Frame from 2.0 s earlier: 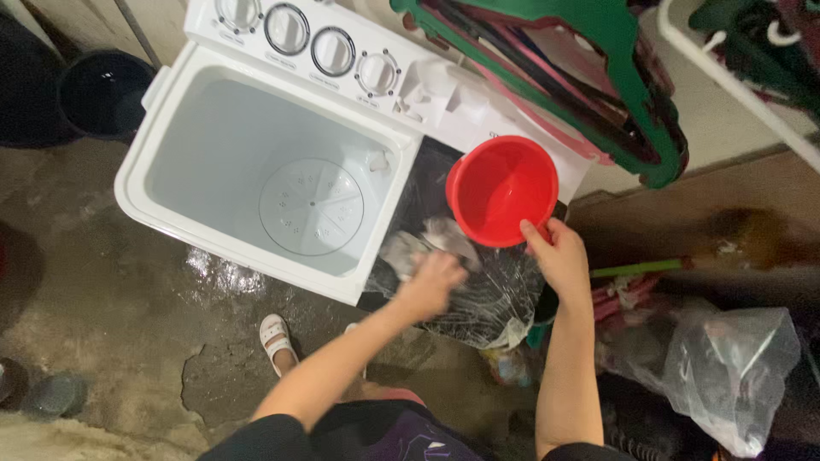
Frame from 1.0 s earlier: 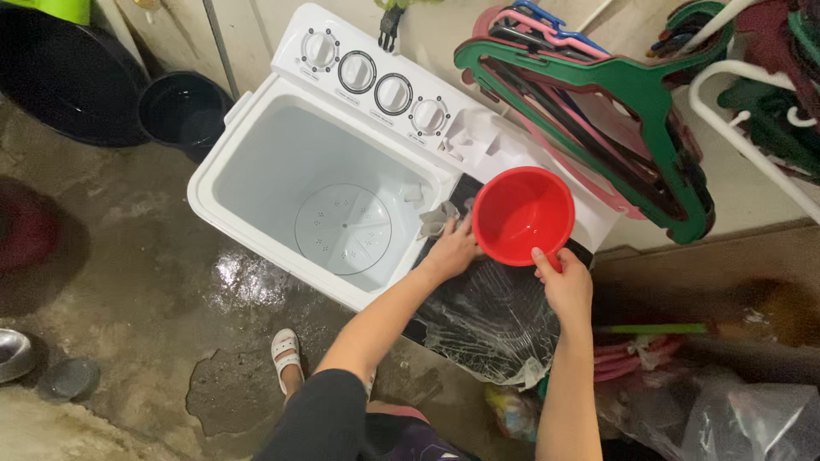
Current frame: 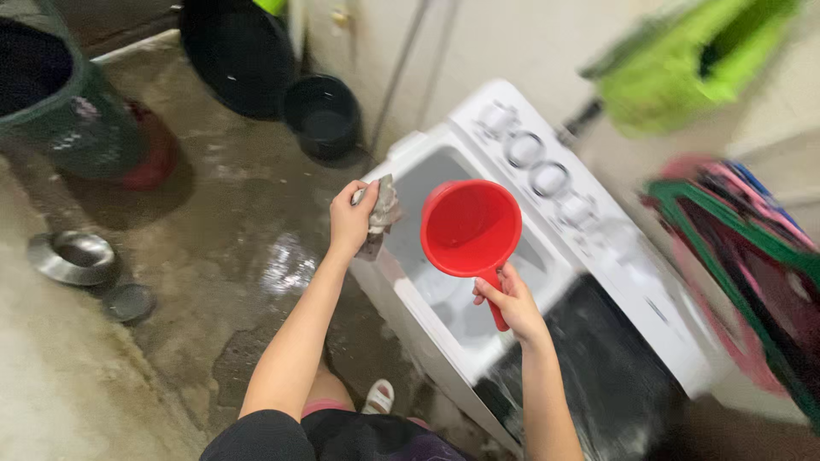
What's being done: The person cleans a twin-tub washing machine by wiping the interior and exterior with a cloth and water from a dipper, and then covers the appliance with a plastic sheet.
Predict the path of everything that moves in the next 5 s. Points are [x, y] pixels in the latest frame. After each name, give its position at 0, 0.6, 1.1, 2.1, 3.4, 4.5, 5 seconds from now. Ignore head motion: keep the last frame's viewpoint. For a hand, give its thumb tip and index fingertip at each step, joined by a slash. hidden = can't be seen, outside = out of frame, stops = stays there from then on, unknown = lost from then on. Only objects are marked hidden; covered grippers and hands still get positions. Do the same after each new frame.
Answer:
red plastic dipper: [471, 230] [333, 128] [328, 134] [326, 150] [334, 98] [485, 253] [488, 266]
gray cleaning cloth: [379, 215] [288, 178] [285, 174] [293, 195] [289, 128] [485, 189] [616, 371]
left hand: [377, 185]/[373, 193] [261, 136]/[271, 151] [267, 136]/[266, 145] [283, 171]/[279, 170] [286, 88]/[267, 88] [515, 176]/[504, 162] [561, 279]/[559, 262]
right hand: [478, 280]/[478, 262] [338, 166]/[340, 161] [328, 150]/[331, 150] [331, 153]/[331, 161] [341, 144]/[347, 152] [481, 310]/[482, 308] [496, 335]/[498, 339]

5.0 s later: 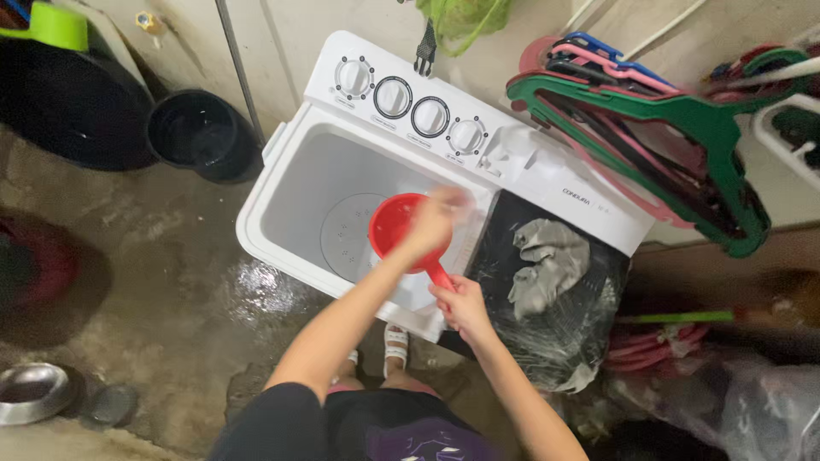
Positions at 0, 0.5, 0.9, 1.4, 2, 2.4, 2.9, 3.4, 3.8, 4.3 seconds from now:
red plastic dipper: [400, 230] [383, 197] [366, 200] [365, 182] [358, 200] [357, 214] [350, 199] [377, 188] [366, 197] [394, 214]
left hand: [468, 210]/[463, 194] [342, 175]/[348, 176] [320, 198]/[322, 191] [308, 185]/[319, 189] [337, 201]/[339, 205] [341, 218]/[332, 200] [335, 189]/[317, 178] [384, 208]/[381, 214] [377, 224]/[372, 230] [395, 238]/[387, 245]
right hand: [433, 288]/[437, 289] [400, 226]/[402, 231] [407, 226]/[403, 224] [385, 221]/[384, 210] [397, 219]/[396, 226] [395, 234]/[386, 250] [363, 198]/[357, 190] [398, 195]/[403, 179] [408, 194]/[398, 205] [426, 204]/[421, 207]

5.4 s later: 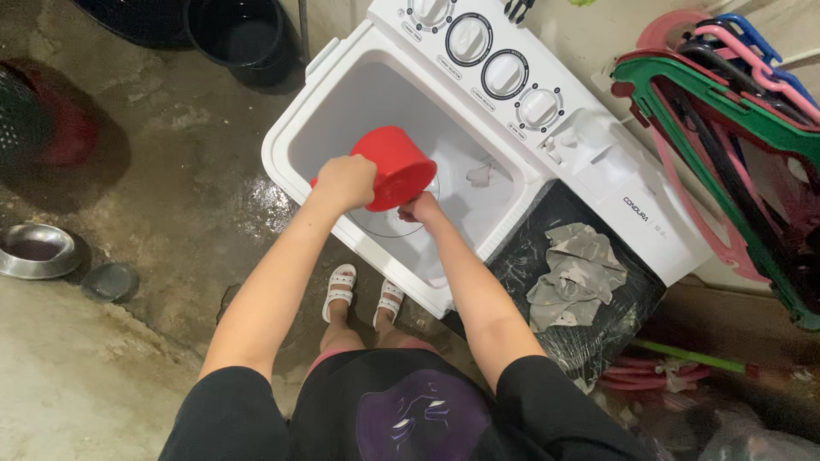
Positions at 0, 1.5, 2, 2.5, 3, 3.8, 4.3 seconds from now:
red plastic dipper: [392, 168] [415, 164] [428, 164] stops
left hand: [358, 189]/[358, 187] [407, 227]/[395, 188] [415, 222]/[402, 187] stops
right hand: [399, 201]/[399, 200] [439, 250]/[427, 228] [458, 247]/[458, 242] [452, 255]/[450, 249] [453, 254]/[447, 242] [453, 250]/[450, 237] [451, 249]/[454, 241]

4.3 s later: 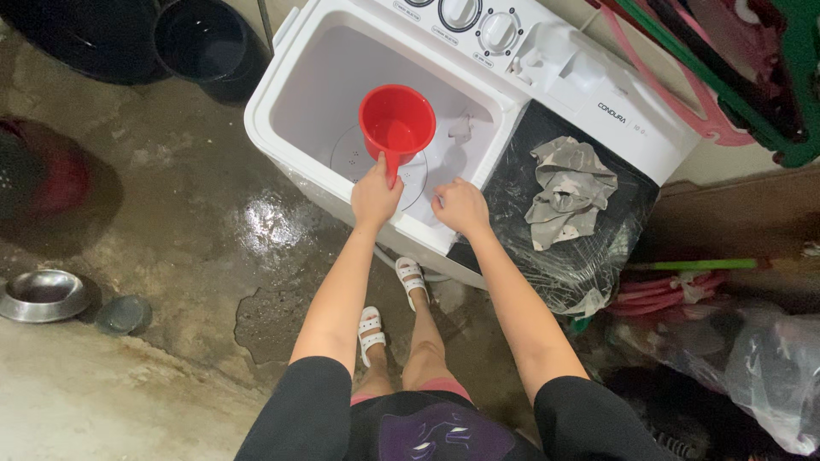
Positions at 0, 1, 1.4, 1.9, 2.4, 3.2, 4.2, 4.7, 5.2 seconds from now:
red plastic dipper: [396, 124] [395, 125] [395, 126] [395, 130] [395, 128] [291, 68] [187, 83] [222, 89] [210, 108]
left hand: [399, 180]/[380, 151] [398, 180]/[379, 152] [398, 180]/[379, 152] [398, 181]/[378, 155] [397, 180]/[377, 155] [306, 156]/[280, 117] [157, 136]/[150, 126] [176, 146]/[172, 139] [182, 155]/[180, 150]
right hand: [435, 200]/[437, 194] [436, 198]/[438, 198] [436, 198]/[438, 197] [439, 201]/[440, 201] [430, 211]/[424, 188] [301, 140]/[292, 131] [197, 100]/[197, 100] [228, 110]/[229, 109] [226, 111]/[226, 114]

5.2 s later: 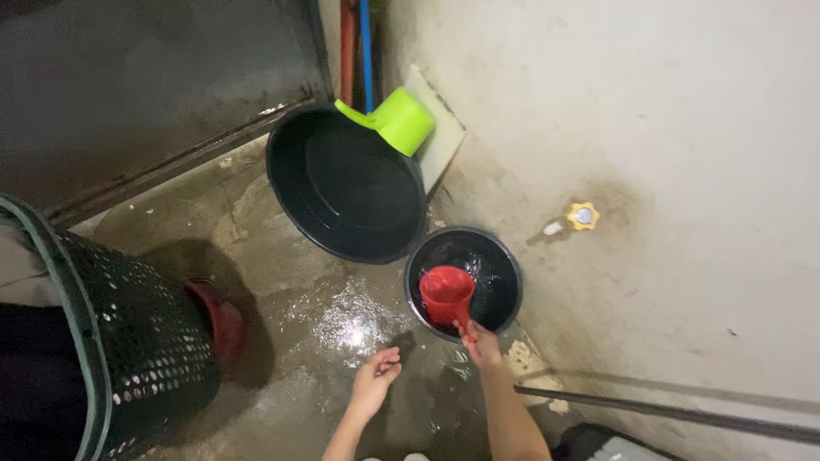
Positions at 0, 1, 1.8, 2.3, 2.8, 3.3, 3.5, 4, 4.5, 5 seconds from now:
red plastic dipper: [447, 295] [511, 357] outside outside outside outside outside outside outside outside
left hand: [400, 366]/[397, 349] [464, 321]/[406, 287] outside outside outside outside outside outside outside outside
right hand: [467, 314]/[460, 308] outside/[574, 453] outside outside outside outside outside outside outside outside

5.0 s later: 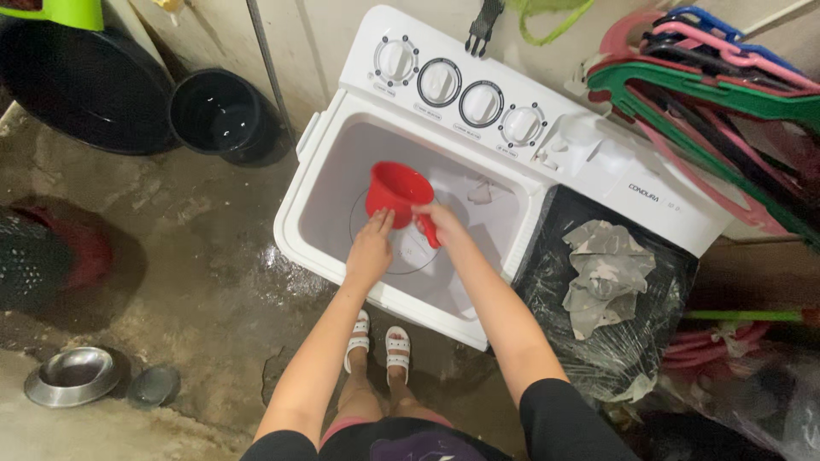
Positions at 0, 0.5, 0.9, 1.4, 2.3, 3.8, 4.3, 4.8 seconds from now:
red plastic dipper: [400, 196] [435, 190] [418, 204] [452, 206] [459, 229] [419, 216] [382, 213] [436, 200]
left hand: [384, 240]/[389, 209] [382, 241]/[387, 210] [384, 241]/[392, 215] [405, 237]/[397, 232] [462, 257]/[450, 261] [406, 243]/[393, 248] [372, 235]/[360, 244] [426, 239]/[421, 256]
right hand: [415, 207]/[415, 210] [432, 215]/[437, 207] [425, 219]/[425, 219] [451, 222]/[443, 225] [490, 208]/[496, 203] [438, 238]/[437, 237] [396, 243]/[395, 236] [427, 227]/[443, 213]

